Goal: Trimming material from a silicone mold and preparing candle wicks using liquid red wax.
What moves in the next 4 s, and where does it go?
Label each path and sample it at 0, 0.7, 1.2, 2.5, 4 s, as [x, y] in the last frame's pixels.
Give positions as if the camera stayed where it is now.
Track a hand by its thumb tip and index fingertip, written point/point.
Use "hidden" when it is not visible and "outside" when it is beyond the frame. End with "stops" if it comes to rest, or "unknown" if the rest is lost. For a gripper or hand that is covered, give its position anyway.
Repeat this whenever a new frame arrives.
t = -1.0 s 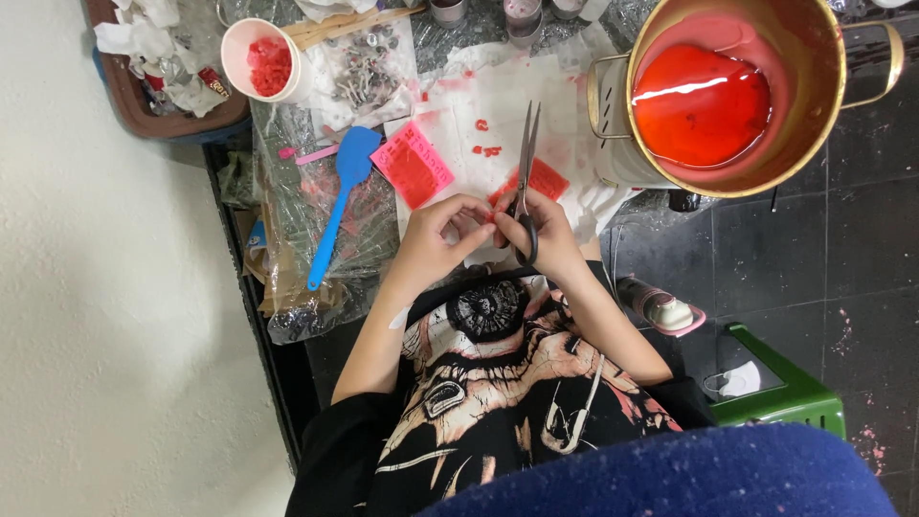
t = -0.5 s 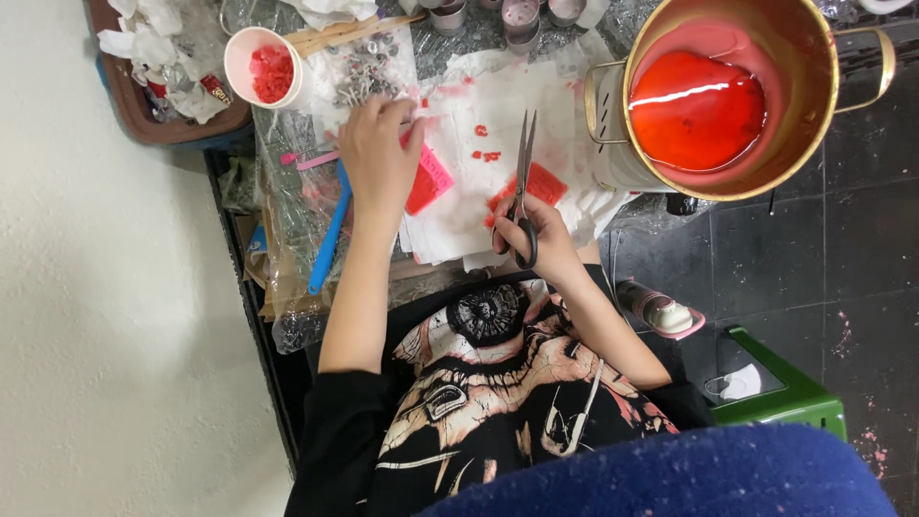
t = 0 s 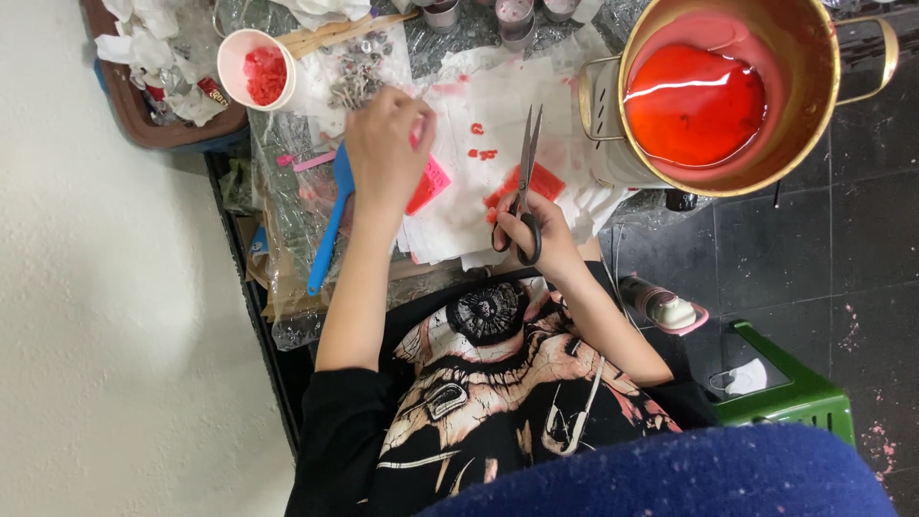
black-handled scissors: [524, 187] [521, 187] [512, 223] [498, 240] [659, 190]
small red wax piece: [491, 215] [486, 209] [471, 196] [481, 189] [678, 102]
left hand: [431, 119]/[426, 121] [480, 220]/[482, 202] [461, 201]/[459, 192] [469, 194]/[468, 184] [668, 98]/[683, 72]
right hand: [501, 218]/[501, 216] [501, 214]/[495, 211] [496, 261]/[487, 240] [487, 279]/[494, 271] [637, 225]/[631, 231]

